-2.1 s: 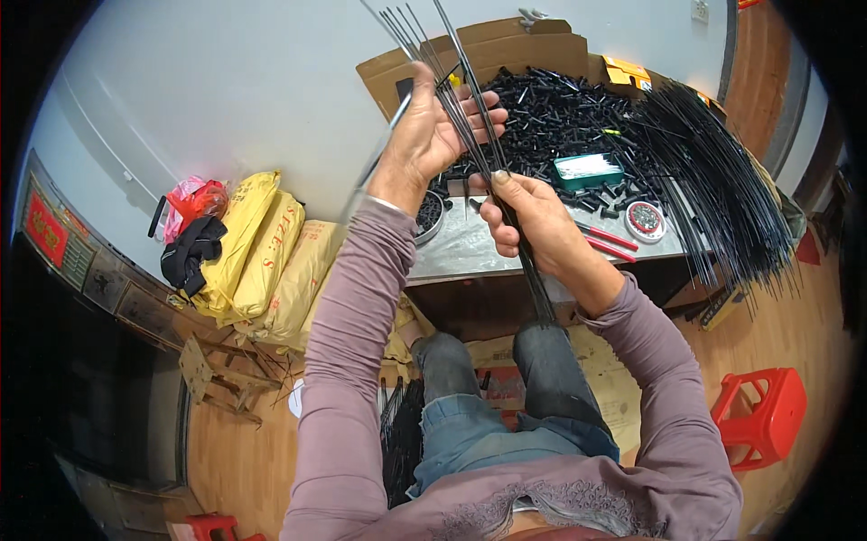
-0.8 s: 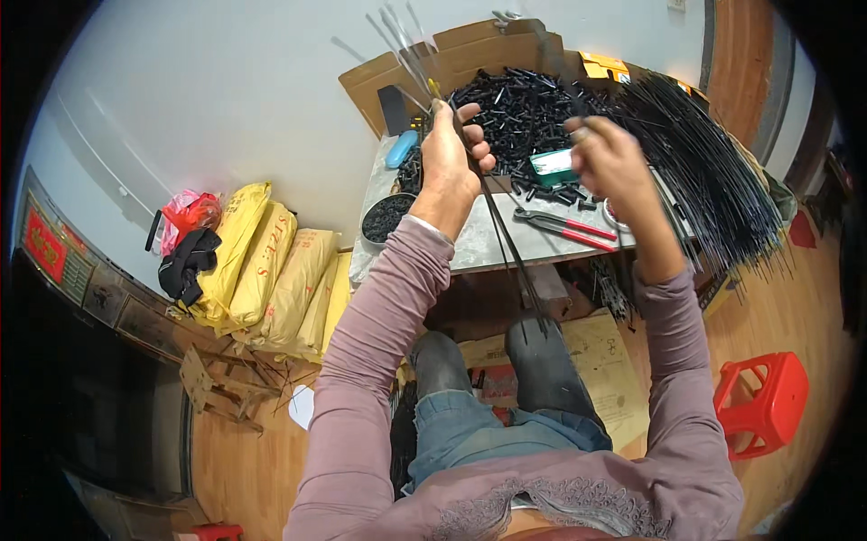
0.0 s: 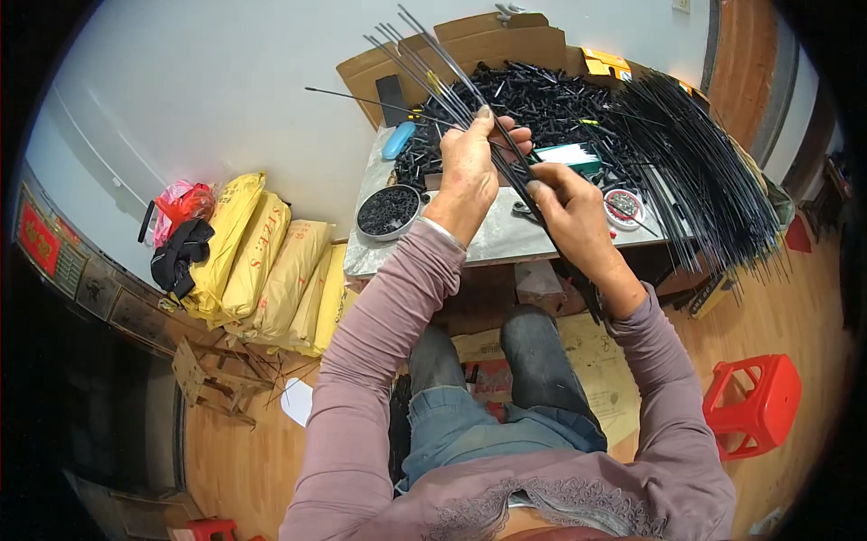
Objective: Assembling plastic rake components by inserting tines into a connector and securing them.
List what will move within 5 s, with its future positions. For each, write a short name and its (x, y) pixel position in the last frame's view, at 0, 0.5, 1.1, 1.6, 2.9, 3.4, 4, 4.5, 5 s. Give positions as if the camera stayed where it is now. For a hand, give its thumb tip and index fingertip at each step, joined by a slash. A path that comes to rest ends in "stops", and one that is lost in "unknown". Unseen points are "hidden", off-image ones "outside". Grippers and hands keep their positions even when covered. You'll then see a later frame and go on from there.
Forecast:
bundle of thin black rods: (508, 162) (496, 182) (523, 183) (521, 160) (487, 161) (479, 164) (439, 237) (474, 226) (466, 219)
left hand: (487, 106)/(500, 117) (475, 105)/(492, 123) (517, 113)/(521, 124) (529, 109)/(534, 123) (460, 109)/(464, 103) (462, 107)/(473, 107) (456, 243)/(479, 240) (490, 237)/(502, 237) (423, 195)/(432, 178)
right hand: (536, 185)/(535, 171) (671, 119)/(660, 117) (556, 194)/(561, 201) (537, 145)/(541, 150) (499, 142)/(490, 148) (499, 203)/(490, 198) (461, 255)/(441, 238) (488, 174)/(469, 149) (455, 223)/(444, 229)

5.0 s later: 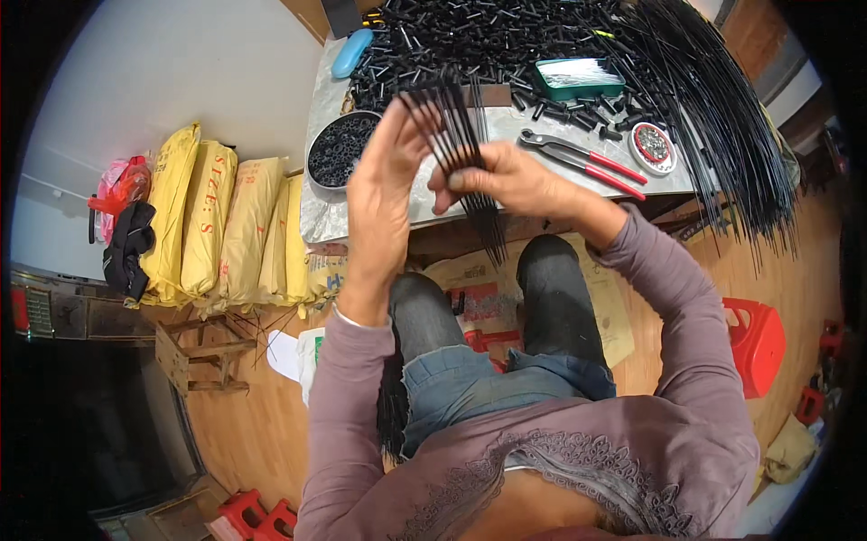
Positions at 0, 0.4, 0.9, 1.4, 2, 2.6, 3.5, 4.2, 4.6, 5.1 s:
bundle of thin black rods: (467, 169) (468, 163) (478, 156) (482, 161) (480, 167) (486, 168) (480, 170) (468, 171) (479, 172) (490, 170)
thin silver wire: hidden hidden hidden hidden (522, 94) (523, 99) (498, 90) (462, 95) (475, 93) (485, 91)
left hand: (403, 146)/(409, 109) (472, 102)/(484, 88) (491, 101)/(501, 92) (490, 102)/(502, 91) (489, 104)/(501, 95) (505, 112)/(519, 105) (501, 124)/(508, 103) (478, 126)/(482, 112) (499, 127)/(502, 118) (519, 129)/(515, 120)
right hand: (449, 174)/(431, 181) (528, 97)/(520, 90) (578, 77)/(579, 73) (589, 67)/(591, 63) (555, 108)/(539, 92) (548, 112)/(538, 93) (514, 90)/(504, 77) (483, 98)/(476, 82) (491, 100)/(489, 86) (504, 93)/(506, 77)

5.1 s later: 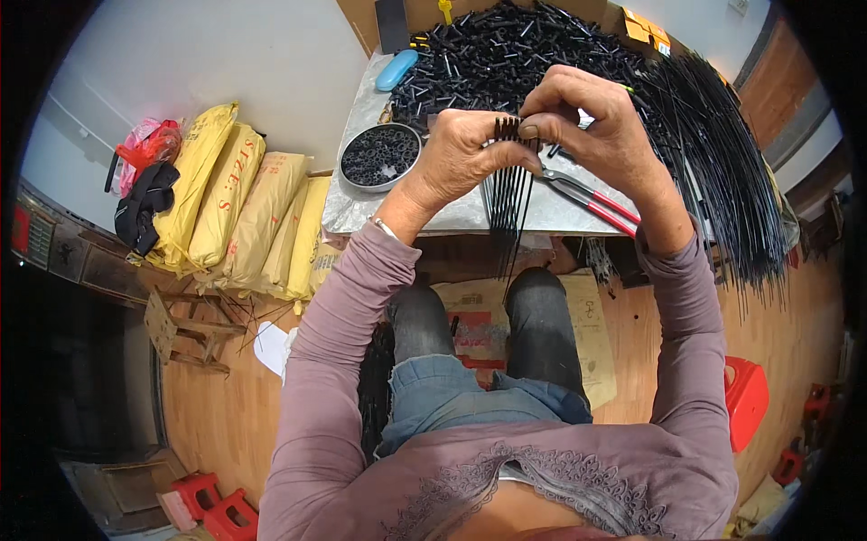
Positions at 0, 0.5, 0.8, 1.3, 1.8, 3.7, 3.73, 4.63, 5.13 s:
bundle of thin black rods: (508, 187) (516, 184) (517, 185) (498, 201) (507, 205) hidden hidden (500, 223) (500, 222)
thin silver wire: (515, 120) hidden hidden hidden hidden hidden hidden (560, 210) (561, 185)
left hand: (537, 157)/(535, 150) (539, 155)/(540, 146) (534, 212)/(532, 179) (517, 235)/(501, 162) (522, 237)/(494, 165) unknown
right hand: (530, 124)/(533, 112) (523, 125)/(527, 100) (489, 122)/(505, 107) (484, 110)/(478, 93) (599, 125)/(598, 119) (526, 121)/(516, 115) (526, 120)/(516, 115) (510, 113)/(506, 112) (503, 114)/(503, 110)

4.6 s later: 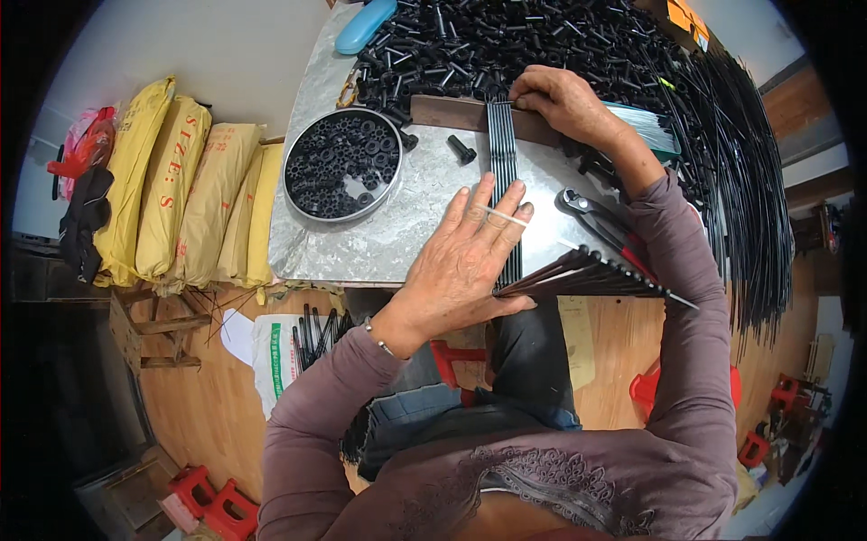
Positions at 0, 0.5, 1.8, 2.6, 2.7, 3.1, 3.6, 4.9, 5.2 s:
thin silver wire: (591, 257) (598, 226) (647, 254) (657, 224) (658, 221) (662, 205) (666, 213) (669, 172) (670, 174)

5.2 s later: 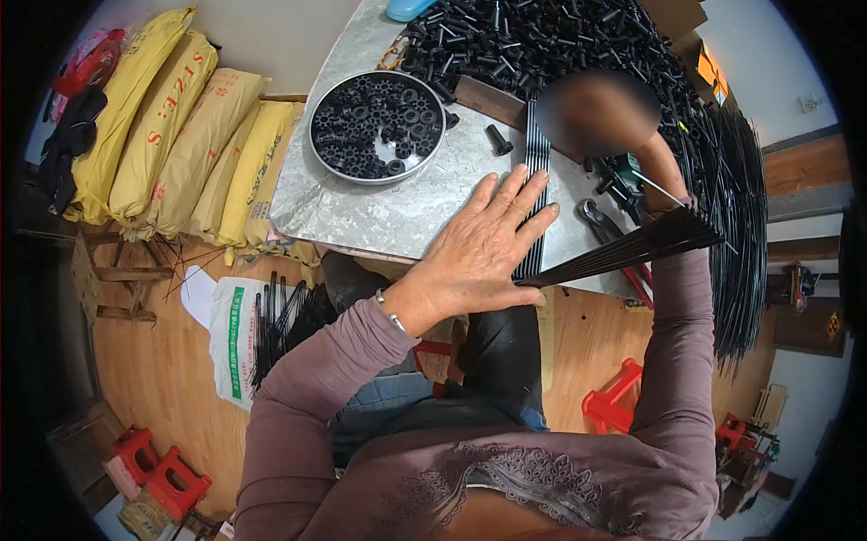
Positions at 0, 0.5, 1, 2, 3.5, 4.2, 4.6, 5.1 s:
bundle of thin black rods: (530, 260) (528, 260) (526, 258) (528, 241) (528, 260) stops
thin silver wire: (685, 207) (665, 211) (631, 214) (518, 265) (620, 308) (661, 261) (673, 250) (677, 245)
right hand: (564, 110)/(561, 114) (558, 103)/(555, 99) (551, 100)/(549, 98) (566, 107)/(564, 105) (561, 112)/(538, 94) (561, 112)/(537, 99) (565, 114)/(556, 95) (577, 118)/(573, 110)

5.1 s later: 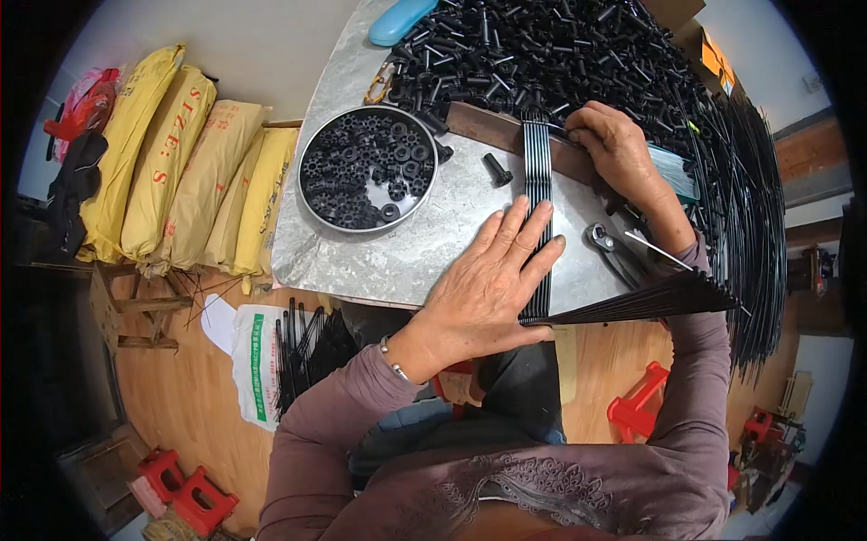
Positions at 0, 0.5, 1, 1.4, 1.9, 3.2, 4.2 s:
thin silver wire: (691, 269) (708, 261) (712, 237) (714, 239) (669, 250) (499, 395) (524, 324)
thin silver wire: (553, 127) (556, 127) (551, 124) (553, 125) (546, 126) (529, 126) (541, 131)
left hand: (546, 332)/(564, 242) (545, 332)/(561, 244) (545, 329)/(558, 244) (546, 330)/(560, 245) (543, 332)/(558, 246) (536, 321)/(556, 247) (521, 332)/(559, 250)
right hand: (579, 132)/(575, 124) (578, 137)/(574, 134) (574, 129)/(569, 126) (572, 133)/(568, 129) (569, 134)/(564, 128) (539, 120)/(535, 110) (563, 138)/(569, 135)

